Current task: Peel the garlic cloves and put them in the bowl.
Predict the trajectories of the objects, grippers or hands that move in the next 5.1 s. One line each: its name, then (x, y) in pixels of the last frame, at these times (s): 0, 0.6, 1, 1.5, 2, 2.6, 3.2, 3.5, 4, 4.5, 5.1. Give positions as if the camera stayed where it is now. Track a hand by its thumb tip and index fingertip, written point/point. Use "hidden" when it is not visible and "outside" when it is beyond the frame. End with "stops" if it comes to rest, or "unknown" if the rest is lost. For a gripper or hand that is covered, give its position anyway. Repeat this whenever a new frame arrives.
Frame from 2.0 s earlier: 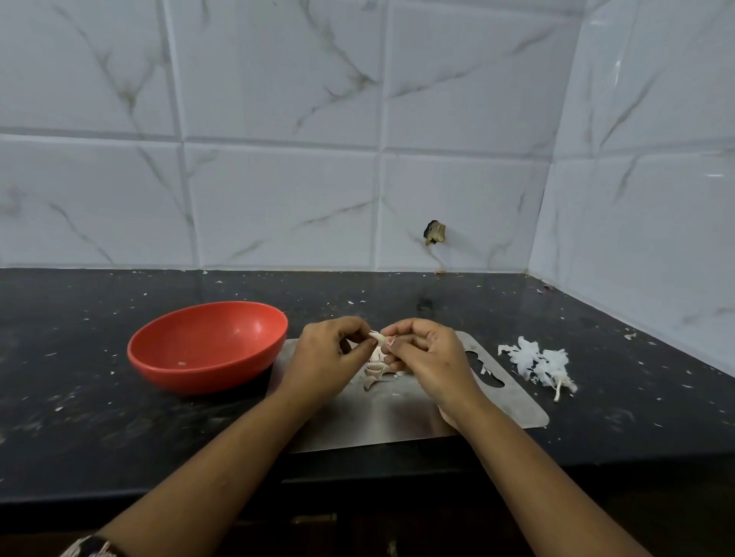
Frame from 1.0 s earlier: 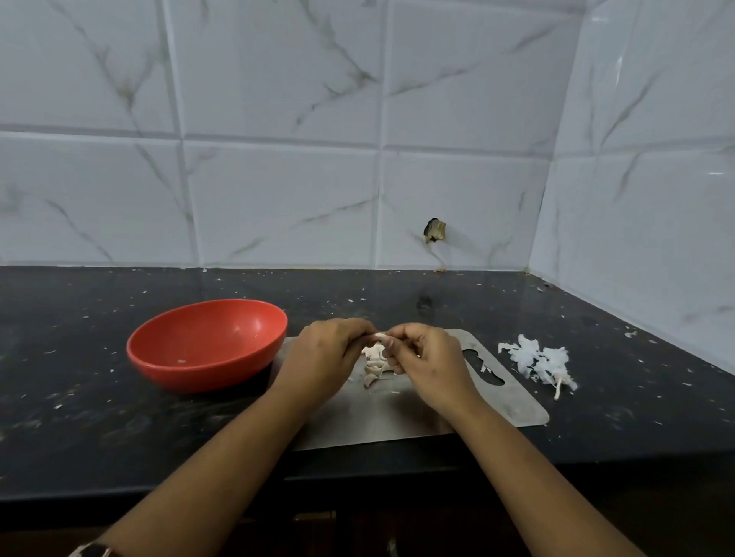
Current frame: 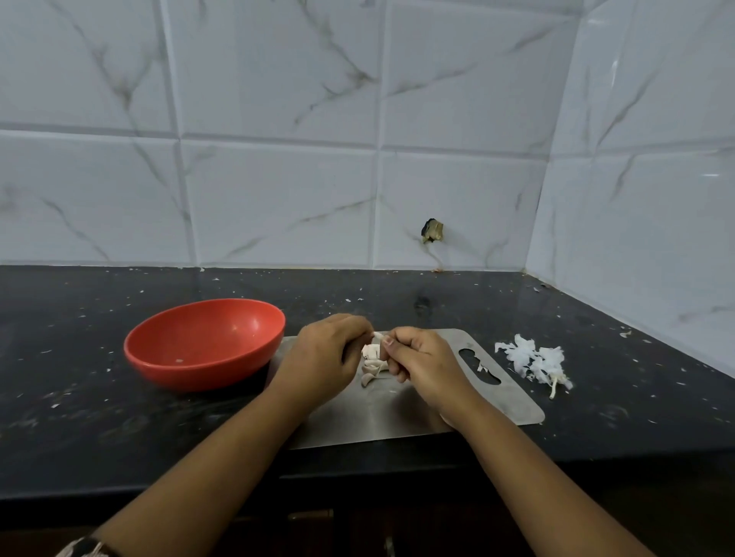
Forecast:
left hand: (363, 333)/(367, 342) (368, 327)/(371, 328) (361, 328)/(368, 337) (369, 330)/(375, 312) (374, 335)/(382, 337) (378, 332)/(379, 331) (373, 342)/(371, 339) (373, 339)/(373, 341) (372, 342)/(380, 328) (373, 340)/(375, 346) (375, 337)/(379, 342)
right hand: (385, 338)/(381, 361) (383, 333)/(378, 354) (382, 334)/(375, 354) (377, 331)/(369, 340) (378, 334)/(374, 347) (383, 332)/(376, 336) (381, 337)/(372, 330) (380, 337)/(372, 332) (373, 339)/(380, 338) (364, 358)/(377, 349) (362, 360)/(385, 354)

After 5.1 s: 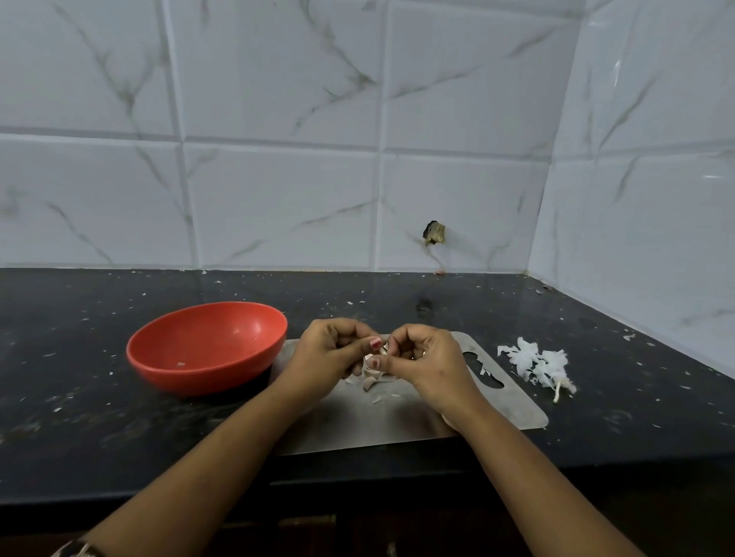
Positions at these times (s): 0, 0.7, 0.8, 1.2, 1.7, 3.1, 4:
left hand: (377, 340)/(381, 346) (375, 340)/(379, 344) (377, 341)/(379, 345) (373, 341)/(374, 345) (376, 333)/(370, 345) (372, 331)/(367, 357) (379, 330)/(379, 360)
right hand: (364, 364)/(387, 358) (366, 359)/(385, 354) (367, 358)/(386, 355) (376, 354)/(375, 346) (382, 347)/(378, 352) (374, 344)/(377, 355) (370, 354)/(380, 349)

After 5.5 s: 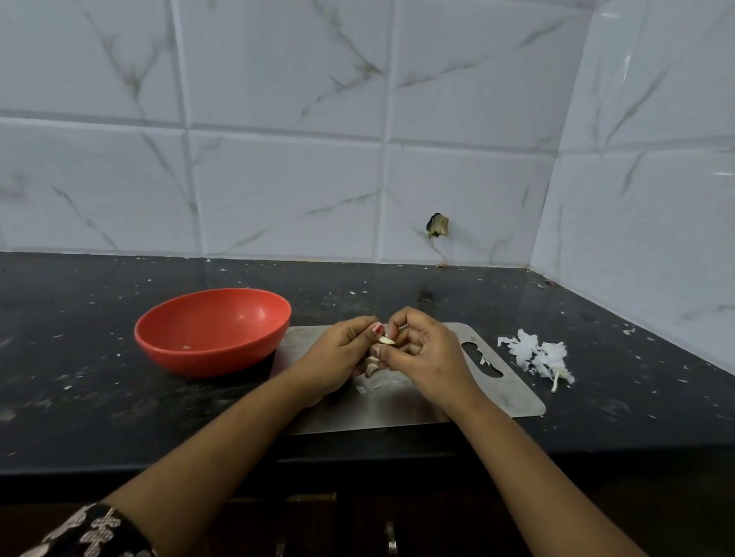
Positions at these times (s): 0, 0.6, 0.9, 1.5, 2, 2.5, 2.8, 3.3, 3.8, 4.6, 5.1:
slender garlic clove: (385, 340) (375, 324) (355, 320) (244, 304) (235, 332) stops
plump garlic clove: hidden hidden hidden hidden hidden (371, 353) (384, 331) (378, 335) (380, 337) (378, 341) (375, 349)
left hand: (382, 324)/(385, 345) (371, 327)/(369, 327) (350, 321)/(351, 320) (236, 303)/(236, 296) (218, 329)/(221, 321) (355, 327)/(360, 314) (379, 342)/(382, 346) (371, 341)/(375, 334) (369, 340)/(372, 331) (370, 343)/(380, 339) (367, 346)/(377, 335)
right hand: (373, 349)/(388, 341) (403, 324)/(402, 324) (382, 337)/(395, 346) (373, 356)/(345, 349) (377, 359)/(349, 355) (385, 357)/(365, 352) (386, 335)/(380, 327) (374, 341)/(372, 332) (377, 343)/(376, 330) (377, 342)/(383, 342) (371, 347)/(382, 349)

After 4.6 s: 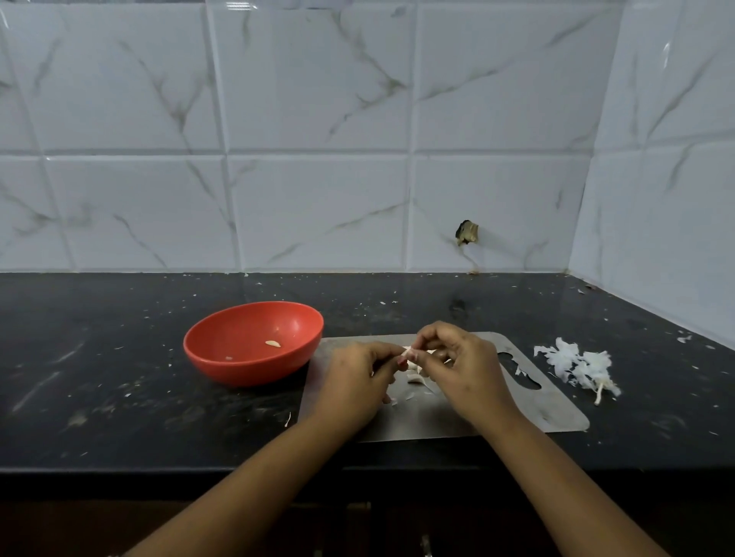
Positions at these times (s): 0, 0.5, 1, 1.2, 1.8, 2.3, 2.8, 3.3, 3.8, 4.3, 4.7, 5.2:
plump garlic clove: (408, 351) (406, 360) (405, 359) (407, 359) (398, 353) (401, 355) (398, 357) (394, 364) (406, 358) (406, 352) stops
left hand: (400, 354)/(410, 350) (397, 356)/(407, 345) (396, 356)/(404, 345) (397, 356)/(404, 342) (388, 347)/(391, 360) (394, 357)/(402, 362) (387, 354)/(397, 357) (392, 358)/(394, 366) (402, 362)/(404, 362) (392, 356)/(400, 351) stops
right hand: (407, 352)/(413, 353) (402, 358)/(412, 360) (403, 358)/(411, 358) (405, 357)/(412, 362) (401, 354)/(411, 364) (413, 354)/(402, 352) (406, 364)/(391, 360) (399, 371)/(402, 380) (405, 362)/(404, 372) (431, 343)/(412, 359) (420, 351)/(398, 347) (404, 354)/(395, 345)

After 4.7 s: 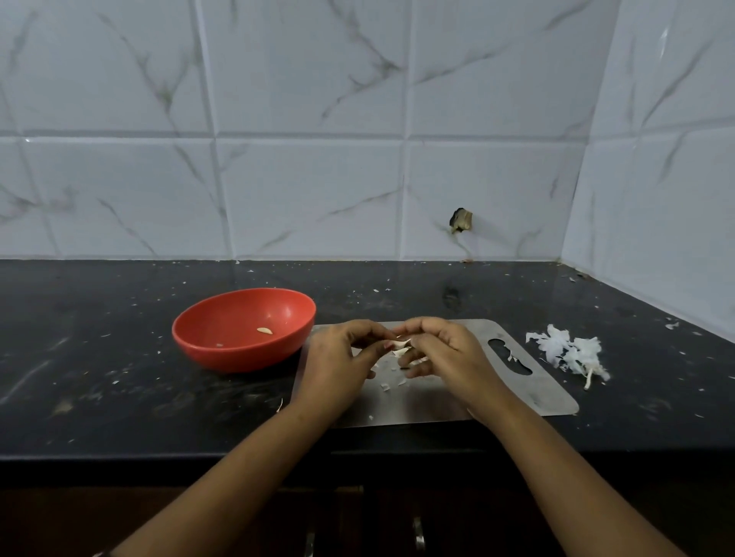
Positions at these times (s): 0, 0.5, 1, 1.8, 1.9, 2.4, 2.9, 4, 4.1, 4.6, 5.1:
right hand: (413, 337)/(391, 333) (397, 340)/(388, 330) (400, 349)/(397, 343) (398, 347)/(391, 343) (404, 339)/(397, 339) (405, 344)/(394, 337) (396, 345)/(383, 343) (397, 336)/(384, 339) (398, 336)/(385, 341) (397, 342)/(388, 344) (406, 332)/(394, 333)

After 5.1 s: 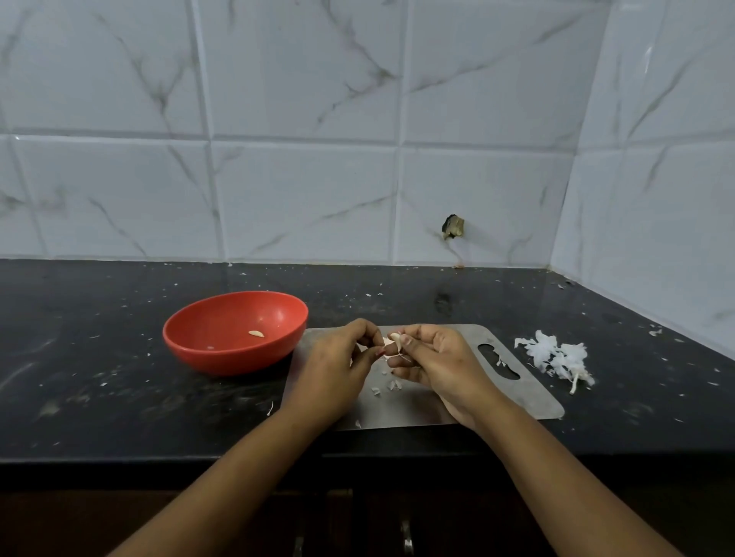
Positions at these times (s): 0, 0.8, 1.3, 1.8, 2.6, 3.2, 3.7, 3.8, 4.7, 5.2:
left hand: (382, 348)/(383, 347) (383, 346)/(379, 343) (383, 347)/(380, 348) (383, 348)/(384, 354) (381, 343)/(380, 342) (382, 346)/(380, 350) (383, 347)/(383, 354) (385, 349)/(385, 355) (377, 339)/(381, 342) (381, 347)/(379, 364)
right hand: (397, 336)/(385, 337) (385, 352)/(381, 343) (389, 354)/(382, 346) (389, 351)/(384, 342) (390, 347)/(402, 338) (391, 350)/(410, 343) (394, 344)/(417, 337) (401, 338)/(425, 332) (388, 346)/(380, 353) (389, 350)/(387, 367)

